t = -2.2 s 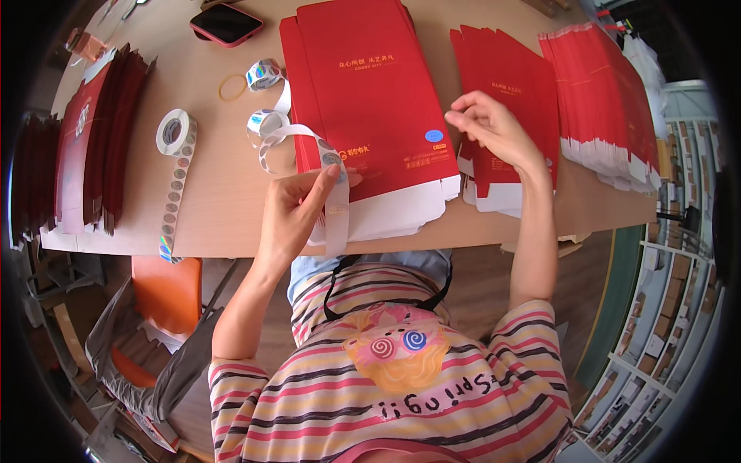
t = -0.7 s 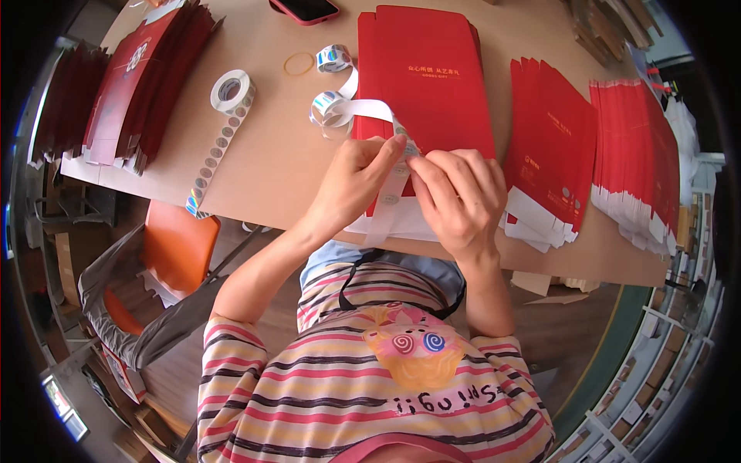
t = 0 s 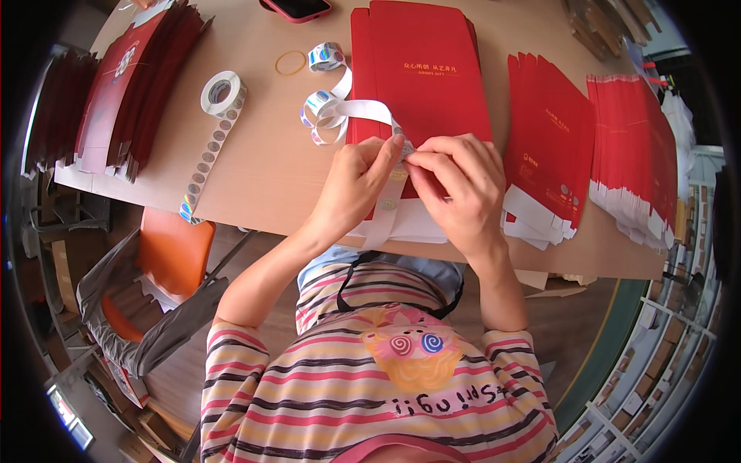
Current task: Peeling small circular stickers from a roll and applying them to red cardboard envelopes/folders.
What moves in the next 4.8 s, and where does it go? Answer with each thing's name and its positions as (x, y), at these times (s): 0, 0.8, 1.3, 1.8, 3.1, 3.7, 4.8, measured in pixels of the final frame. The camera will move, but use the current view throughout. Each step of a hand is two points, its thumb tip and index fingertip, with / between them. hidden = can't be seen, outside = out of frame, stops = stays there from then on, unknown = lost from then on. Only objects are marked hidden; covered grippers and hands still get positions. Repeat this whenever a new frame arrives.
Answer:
white sticker strip with curled roll: (377, 110) (374, 112) (377, 113) (375, 111) (404, 59) (393, 93) (377, 100)
round holographic sticker: (406, 153) (475, 151) (475, 154) (473, 153) (580, 209) (580, 209) hidden
round holographic sticker: hidden hidden hidden hidden hidden (428, 158) (484, 150)
left hand: (400, 137)/(391, 174) (390, 136)/(405, 164) (392, 139)/(405, 164) (392, 138)/(403, 164) (403, 59)/(437, 87) (420, 146)/(426, 168) (401, 159)/(405, 170)
right hand: (414, 166)/(419, 159) (480, 147)/(482, 149) (477, 150)/(481, 152) (474, 150)/(493, 142) (417, 187)/(448, 145) (431, 170)/(443, 148) (489, 145)/(488, 145)

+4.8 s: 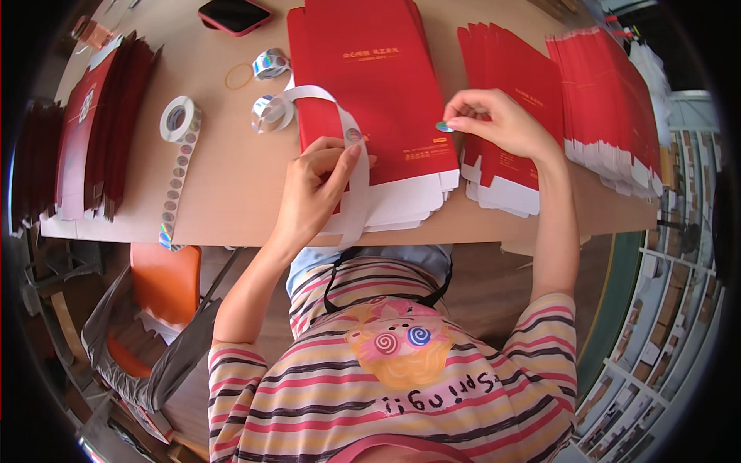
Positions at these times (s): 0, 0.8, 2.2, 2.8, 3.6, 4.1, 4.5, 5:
white sticker strip with curled roll: (326, 96) (327, 100) (331, 101) (332, 100) (337, 118) (340, 119) (339, 114) (307, 104)
flat red cardboard folder: hidden hidden (377, 94) (377, 94) (377, 94) (377, 94) (382, 100) (468, 97)
round holographic sticker: (443, 126) (434, 130) (541, 147) (541, 147) hidden hidden hidden hidden
round holographic sticker: hidden hidden (366, 149) (389, 179) (440, 129) (438, 132) (554, 174) (554, 174)
left hand: (359, 151)/(367, 161) (362, 155)/(367, 161) (354, 150)/(377, 158) (351, 133)/(373, 157) (366, 176)/(368, 179) (366, 177)/(369, 178) (355, 171)/(368, 166) (319, 147)/(349, 143)
right hand: (450, 120)/(450, 121) (445, 122)/(461, 122) (377, 158)/(381, 150) (402, 173)/(409, 168) (438, 126)/(446, 125) (436, 131)/(443, 123) (436, 129)/(453, 132) (543, 129)/(537, 118)

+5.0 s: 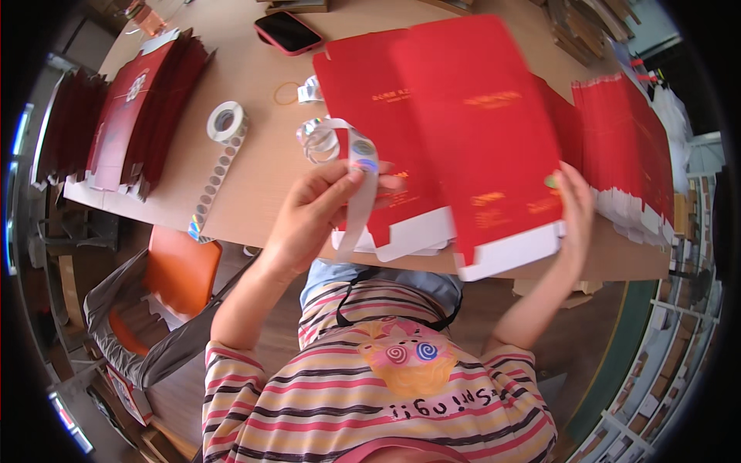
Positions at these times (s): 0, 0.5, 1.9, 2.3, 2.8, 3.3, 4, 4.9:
white sticker strip with curled roll: (350, 130) (373, 144) (368, 153) (369, 152) (387, 157) (394, 140) (380, 139) (368, 143)
flat red cardboard folder: (492, 139) (546, 158) (546, 158) (546, 158) (546, 158) hidden hidden hidden
flat red cardboard folder: (382, 122) (382, 122) (382, 122) (382, 122) (410, 136) (539, 158) stops
round holographic sticker: hidden (400, 177) (454, 171) (452, 171) (562, 206) stops
round holographic sticker: hidden hidden hidden hidden hidden hidden (405, 191) (455, 178)
left hand: (356, 169)/(382, 169) (392, 201)/(410, 192) (375, 197)/(387, 202) (379, 198)/(385, 201) (380, 184)/(393, 180) (408, 189)/(422, 192) (400, 178)/(395, 214) (393, 191)/(398, 197)
right hand: (559, 173)/(554, 163) (410, 199)/(412, 187) (454, 168)/(459, 166) (462, 151)/(481, 145) (483, 174)/(480, 174) (462, 208)/(473, 189) (424, 207)/(418, 201) (459, 176)/(460, 181)

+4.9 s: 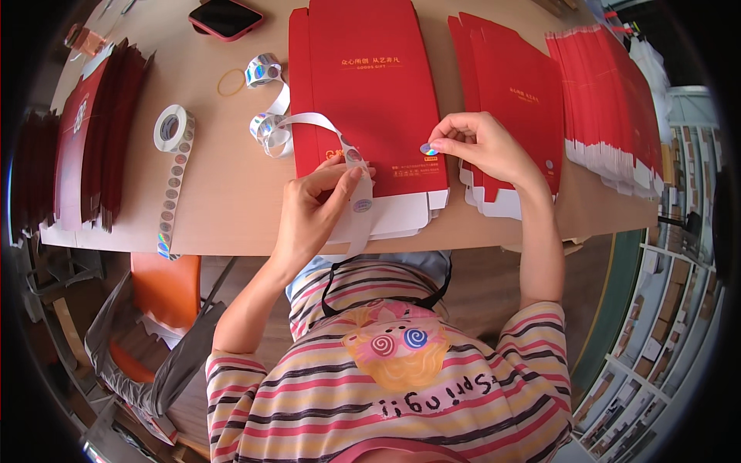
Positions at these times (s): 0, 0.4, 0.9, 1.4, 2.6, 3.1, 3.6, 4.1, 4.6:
white sticker strip with curled roll: (324, 122) (328, 123) (320, 118) (307, 115) (323, 125) (323, 122) (326, 126) (324, 126) (311, 121)
flat red cardboard folder: (374, 106) (374, 106) (379, 110) (397, 114) (480, 99) stops
round holographic sticker: (428, 149) (426, 147) (540, 151) stops
round holographic sticker: hidden hidden hidden hidden (360, 169) (443, 147) (447, 146) (441, 148) (559, 144)
left hand: (360, 172)/(367, 176) (359, 172)/(367, 176) (339, 159)/(361, 170) (310, 145)/(336, 151) (352, 158)/(344, 187) (346, 155)/(339, 191) (347, 161)/(339, 187) (344, 163)/(347, 179) (325, 148)/(346, 168)
right hand: (432, 144)/(434, 149) (425, 148)/(433, 147) (435, 149)/(449, 150) (468, 140)/(489, 139) (377, 182)/(372, 173) (448, 155)/(450, 148) (454, 143)/(455, 145) (446, 148)/(455, 139) (464, 135)/(467, 136)

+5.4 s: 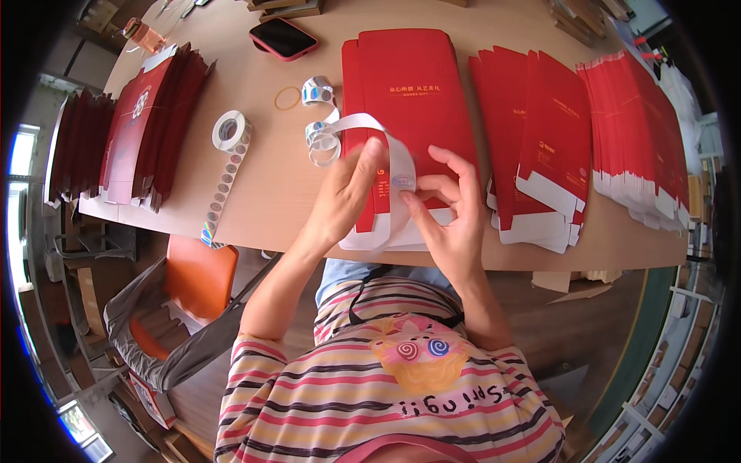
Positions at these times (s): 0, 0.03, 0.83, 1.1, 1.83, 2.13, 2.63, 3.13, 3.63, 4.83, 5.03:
white sticker strip with curled roll: (377, 126) (376, 129) (374, 141) (377, 136) (379, 138) (377, 143) (379, 133) (372, 132) stops
round holographic sticker: hidden hidden hidden hidden hidden hidden hidden (421, 176) (483, 167) (466, 172) (466, 171)
left hand: (386, 144)/(401, 161) (388, 150)/(402, 167) (408, 174)/(414, 195) (404, 170)/(409, 199) (400, 169)/(403, 196) (395, 169)/(399, 193) (407, 158)/(401, 192) (405, 159)/(410, 190) (397, 166)/(413, 184) (398, 172)/(409, 184) (398, 172)/(409, 185)
right hand: (401, 201)/(427, 151) (404, 198)/(432, 150) (419, 199)/(422, 191) (418, 196)/(418, 190) (414, 193)/(412, 181) (412, 204)/(407, 192) (410, 196)/(408, 191) (411, 187)/(409, 181) (479, 165)/(482, 166) (465, 166)/(474, 169) (465, 165)/(475, 168)

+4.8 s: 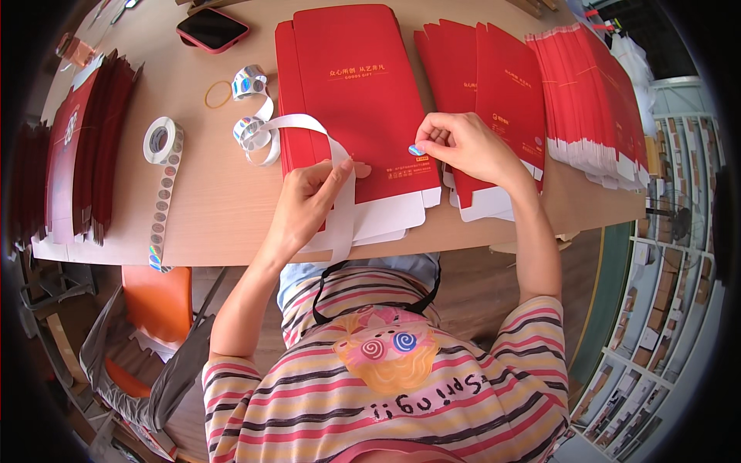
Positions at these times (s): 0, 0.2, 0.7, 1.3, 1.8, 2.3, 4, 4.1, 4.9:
white sticker strip with curled roll: (315, 125) (316, 125) (312, 125) (305, 115) (262, 162) (330, 134) (309, 132) (311, 132) (304, 120)
flat red cardboard folder: (360, 116) (360, 116) (360, 116) (367, 109) (419, 99) (512, 110) stops
flat red cardboard folder: hidden hidden hidden hidden (392, 107) (392, 107) (392, 107) (392, 107) (372, 121)
round holographic sticker: hidden hidden hidden hidden hidden (349, 161) (419, 145) (419, 145) (430, 144)
left hand: (349, 161)/(360, 172) (349, 162)/(360, 173) (347, 163)/(360, 173) (326, 148)/(350, 162) (258, 158)/(281, 143) (345, 198)/(355, 157) (339, 163)/(363, 180) (340, 164)/(363, 181) (312, 149)/(340, 144)
right hand: (419, 146)/(428, 148) (419, 145)/(429, 147) (431, 137)/(453, 129) (417, 145)/(426, 146) (473, 140)/(482, 128) (364, 170)/(367, 150) (422, 142)/(432, 140) (422, 142)/(432, 138) (439, 141)/(443, 142)

